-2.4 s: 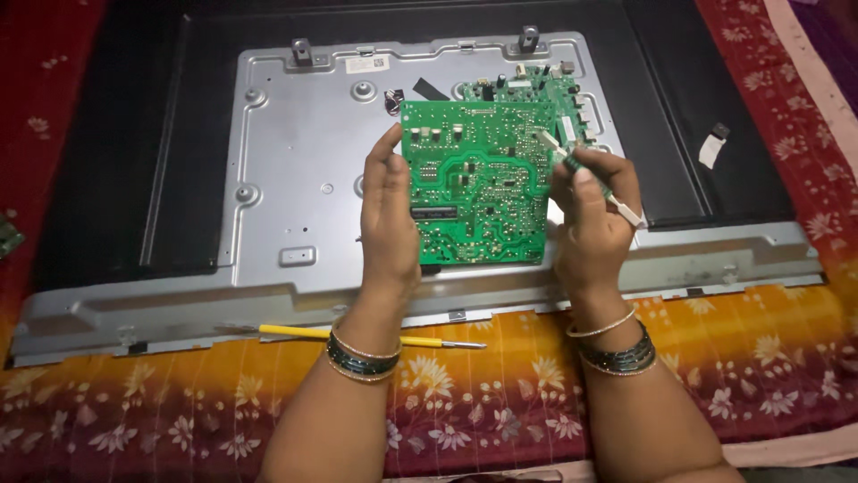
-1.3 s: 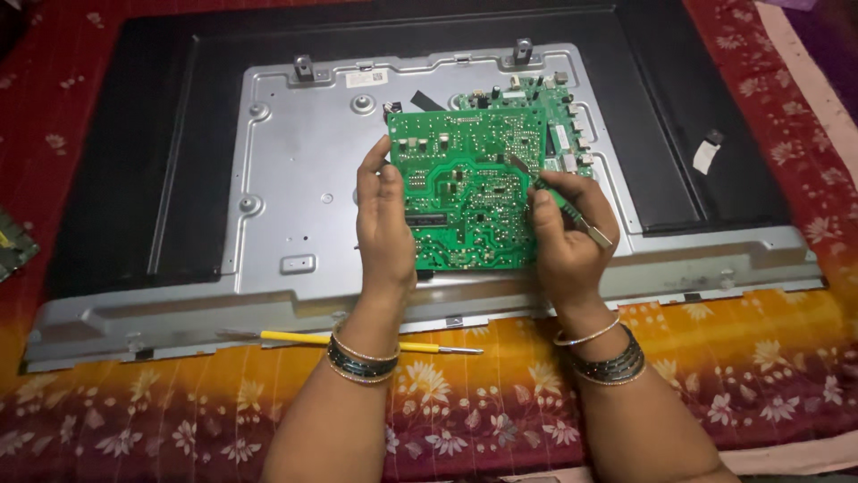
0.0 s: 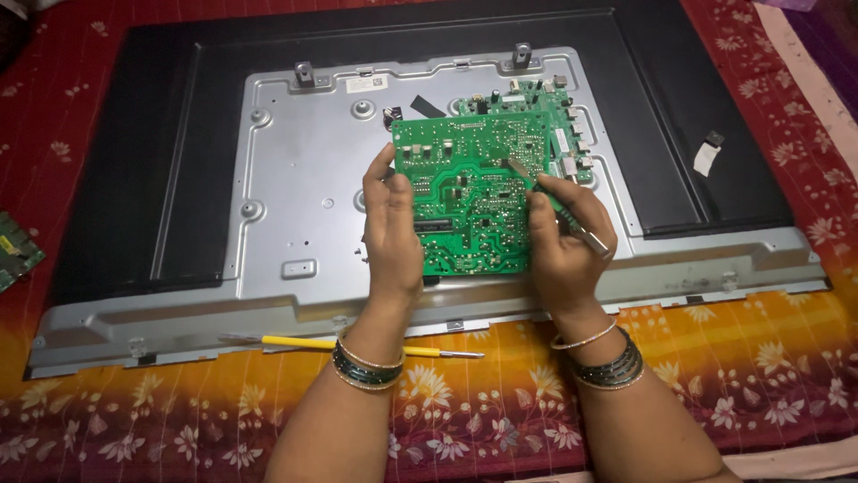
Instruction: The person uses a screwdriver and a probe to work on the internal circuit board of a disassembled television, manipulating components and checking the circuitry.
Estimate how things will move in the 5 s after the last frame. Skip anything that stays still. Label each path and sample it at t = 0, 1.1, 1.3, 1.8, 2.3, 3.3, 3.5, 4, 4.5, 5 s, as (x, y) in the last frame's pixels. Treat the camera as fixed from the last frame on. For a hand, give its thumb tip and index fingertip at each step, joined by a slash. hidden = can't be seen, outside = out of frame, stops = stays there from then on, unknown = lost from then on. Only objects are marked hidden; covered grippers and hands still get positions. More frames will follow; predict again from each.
green-handled metal pry tool: (559, 208) (552, 206) (578, 196) (578, 196) (581, 195) (579, 196) (579, 197) (578, 198) (578, 195) (588, 202)
right hand: (538, 197)/(543, 180) (530, 197)/(537, 179) (561, 190)/(569, 166) (565, 187)/(568, 166) (566, 188)/(571, 167) (565, 190)/(570, 166) (565, 189)/(570, 166) (564, 189)/(569, 167) (563, 188)/(570, 163) (578, 196)/(581, 175)

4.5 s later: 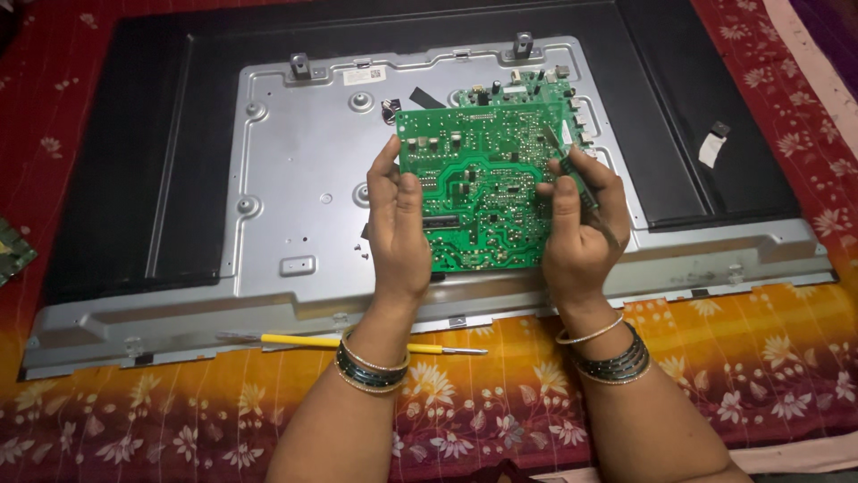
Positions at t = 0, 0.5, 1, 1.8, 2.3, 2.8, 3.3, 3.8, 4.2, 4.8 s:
green-handled metal pry tool: (581, 188) (591, 194) (584, 194) (584, 195) (583, 195) (585, 196) (583, 195) (586, 205) (586, 201) (583, 198)
right hand: (566, 180)/(573, 155) (581, 188)/(583, 166) (572, 187)/(574, 167) (570, 187)/(571, 168) (569, 187)/(571, 167) (570, 188)/(571, 169) (568, 186)/(568, 167) (571, 194)/(572, 177) (567, 189)/(566, 172) (566, 187)/(565, 170)

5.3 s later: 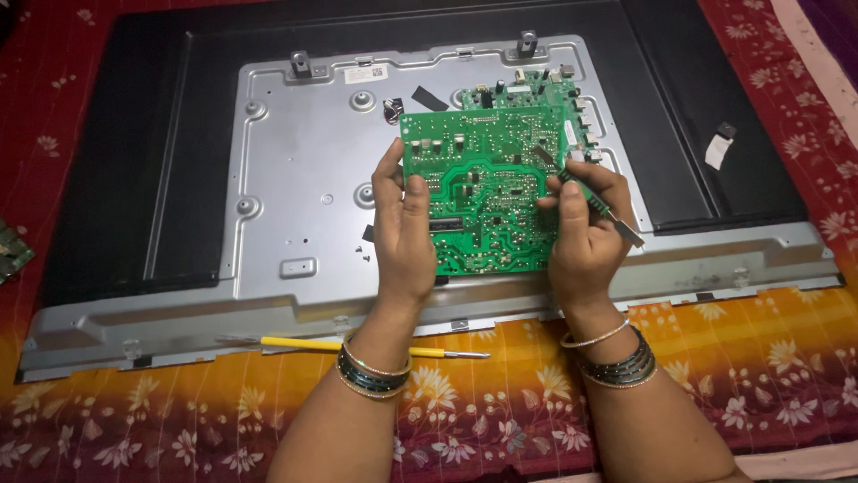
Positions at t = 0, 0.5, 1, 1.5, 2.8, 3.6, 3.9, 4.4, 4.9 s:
large green circuit board: (484, 190) (484, 191) (484, 191) (484, 191) (483, 192) (488, 195) (492, 180) (496, 172) (495, 181)
green-handled metal pry tool: (589, 196) (588, 199) (587, 196) (587, 198) (606, 195) (595, 197) (589, 183) (593, 160) (589, 176)
left hand: (413, 180)/(406, 142) (412, 179)/(405, 142) (413, 180)/(405, 143) (415, 182)/(407, 145) (408, 175)/(405, 144) (421, 177)/(413, 144) (419, 177)/(419, 151) (442, 177)/(414, 136) (435, 188)/(427, 140)
right hand: (573, 186)/(572, 168) (574, 187)/(574, 170) (571, 187)/(570, 169) (570, 188)/(569, 171) (593, 185)/(592, 170) (577, 183)/(573, 173) (579, 167)/(578, 139) (579, 156)/(580, 128) (576, 163)/(565, 148)

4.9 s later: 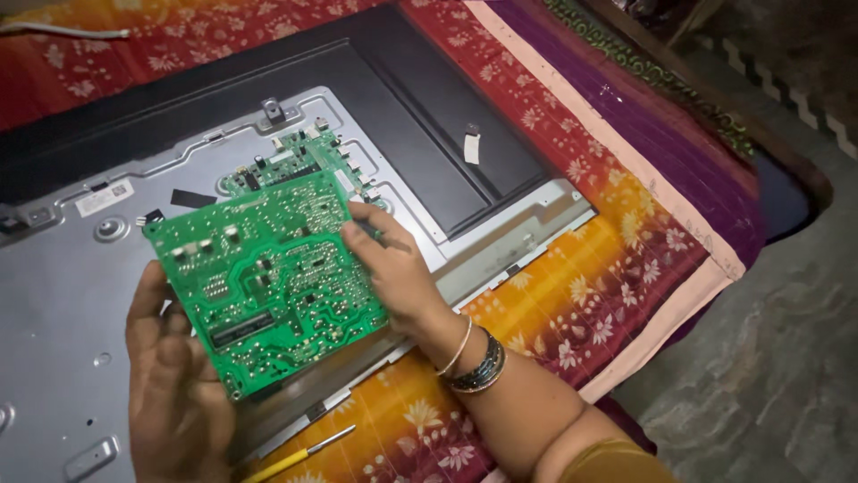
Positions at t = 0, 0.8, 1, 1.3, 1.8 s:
large green circuit board: (268, 279) (261, 245) (251, 245) (241, 249) (226, 247)
green-handled metal pry tool: (369, 231) (372, 236) (367, 238) (357, 248) (387, 235)
left hand: (177, 335)/(161, 267) (323, 318)/(314, 297) (305, 313)/(289, 281) (271, 310)/(252, 270) (244, 311)/(238, 274)
right hand: (348, 226)/(337, 210) (361, 228)/(350, 212) (353, 235)/(344, 220) (341, 245)/(333, 233) (384, 226)/(369, 216)

